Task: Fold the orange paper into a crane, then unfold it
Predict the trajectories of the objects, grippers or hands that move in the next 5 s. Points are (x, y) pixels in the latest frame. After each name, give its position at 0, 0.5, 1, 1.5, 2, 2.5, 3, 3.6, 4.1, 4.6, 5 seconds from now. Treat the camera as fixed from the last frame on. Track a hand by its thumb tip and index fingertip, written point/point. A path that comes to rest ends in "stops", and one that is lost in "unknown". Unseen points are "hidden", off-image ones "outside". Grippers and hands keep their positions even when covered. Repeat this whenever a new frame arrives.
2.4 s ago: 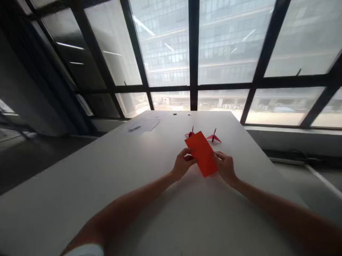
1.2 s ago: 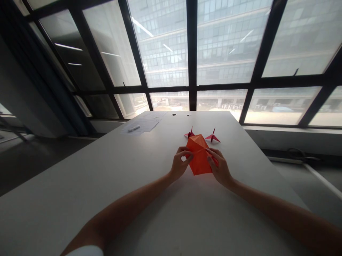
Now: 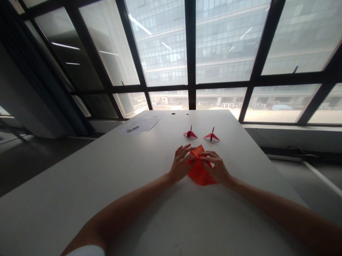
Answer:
orange paper sheet: (200, 166) (197, 162) (198, 159) (203, 155) (198, 161) (199, 167) (203, 160) (204, 163) (205, 165) stops
left hand: (195, 160)/(196, 161) (189, 154)/(189, 153) (188, 152)/(189, 148) (191, 154)/(193, 153) (191, 156)/(196, 157) (194, 156)/(196, 148) (194, 157)/(192, 150) (195, 158)/(195, 155) (198, 161)/(197, 158) (199, 166)/(198, 163) (192, 154)/(190, 141)
right hand: (203, 161)/(198, 159) (203, 161)/(203, 149) (210, 152)/(209, 151) (208, 153)/(207, 150) (206, 154)/(205, 149) (204, 159)/(200, 157) (211, 153)/(209, 151) (209, 153)/(208, 149) (208, 158)/(206, 155) (208, 158)/(205, 152) (207, 161)/(201, 155)

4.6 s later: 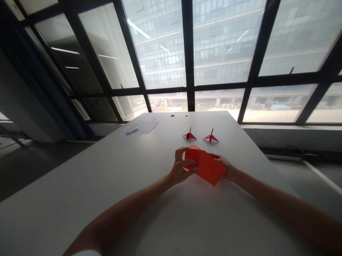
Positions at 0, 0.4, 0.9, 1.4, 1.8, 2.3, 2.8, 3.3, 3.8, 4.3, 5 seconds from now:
orange paper sheet: (205, 166) (204, 168) (205, 169) (203, 172) (204, 166) (202, 161) (202, 164) (198, 164) (198, 170) (199, 168) (198, 172)
left hand: (198, 168)/(198, 165) (191, 156)/(189, 143) (193, 159)/(194, 149) (190, 153)/(190, 149) (190, 154)/(190, 149) (187, 152)/(189, 149) (194, 161)/(193, 159) (193, 159)/(190, 157) (200, 169)/(196, 158) (196, 161)/(196, 165) (199, 175)/(201, 162)
right hand: (207, 160)/(204, 154) (206, 163)/(201, 157) (205, 162)/(201, 157) (206, 161)/(201, 158) (209, 156)/(207, 152) (213, 153)/(211, 149) (208, 156)/(206, 153) (206, 157)/(205, 152) (200, 166)/(201, 166) (203, 162)/(200, 157) (200, 174)/(194, 163)

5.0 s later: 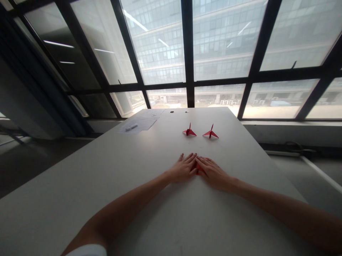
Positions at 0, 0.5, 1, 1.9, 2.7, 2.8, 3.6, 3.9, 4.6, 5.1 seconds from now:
left hand: (198, 170)/(201, 158) (190, 160)/(196, 151) (197, 170)/(198, 156) (195, 160)/(196, 149) (198, 168)/(200, 156) (194, 161)/(197, 154) (192, 159)/(198, 154) (195, 165)/(202, 163) (200, 177)/(201, 160) (197, 166)/(200, 166)
right hand: (199, 170)/(194, 158) (204, 168)/(198, 159) (200, 178)/(195, 161) (199, 174)/(194, 160) (205, 159)/(202, 152) (203, 164)/(198, 156) (203, 165)/(198, 160) (204, 163)/(200, 164) (208, 165)/(200, 163) (204, 164)/(203, 165)

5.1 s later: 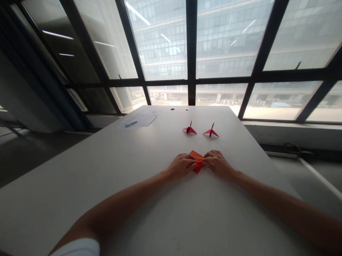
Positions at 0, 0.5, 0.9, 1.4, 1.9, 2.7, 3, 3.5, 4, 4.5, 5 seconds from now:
left hand: (197, 164)/(199, 164) (192, 159)/(196, 156) (193, 163)/(200, 162) (194, 163)/(200, 162) (195, 163)/(197, 161) (193, 162)/(198, 160) (193, 160)/(196, 155) (195, 164)/(197, 165) unknown
right hand: (203, 162)/(202, 163) (204, 159)/(203, 161) (204, 161)/(197, 155) (209, 157)/(204, 149) (205, 161)/(204, 164) (204, 162)/(201, 163) (202, 163)/(201, 166) (208, 158)/(203, 150) (206, 156)/(201, 148) (202, 161)/(201, 146) (205, 158)/(202, 155)

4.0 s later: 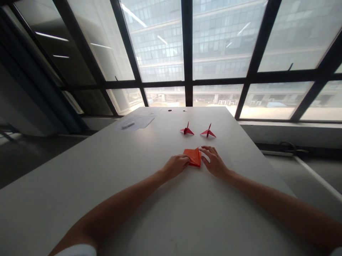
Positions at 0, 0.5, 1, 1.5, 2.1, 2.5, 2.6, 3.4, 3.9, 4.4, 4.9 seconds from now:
orange paper sheet: (193, 158) (193, 161) (194, 162) (194, 162) (198, 158) (198, 158) (198, 159) (196, 164) (196, 162) (195, 162) (193, 166)
right hand: (203, 157)/(198, 149) (199, 161)/(198, 147) (203, 159)/(200, 156) (203, 159)/(205, 163) (205, 158)/(202, 151) (204, 152)/(204, 155) (205, 152)/(204, 145) (204, 158)/(203, 159) (208, 153)/(206, 150) (205, 165)/(206, 153) (204, 161)/(199, 158)

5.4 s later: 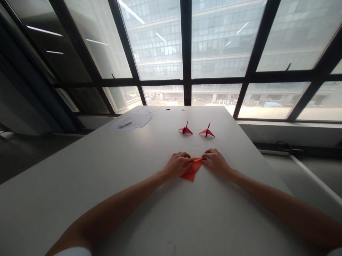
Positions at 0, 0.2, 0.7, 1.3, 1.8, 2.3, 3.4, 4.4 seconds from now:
orange paper sheet: (191, 169) (190, 171) (196, 161) (195, 167) (194, 165) (196, 169) (191, 160) (192, 164)
left hand: (191, 163)/(195, 159) (189, 162)/(192, 156) (193, 155)/(195, 154) (195, 160)/(197, 162) (195, 157)/(196, 160) (184, 146)/(186, 148) (175, 147)/(176, 142) (188, 163)/(193, 152)
right hand: (203, 160)/(202, 156) (202, 158)/(201, 154) (198, 159)/(197, 158) (196, 160)/(198, 164) (195, 166)/(195, 166) (196, 171)/(196, 169) (204, 154)/(200, 156) (199, 161)/(196, 159)

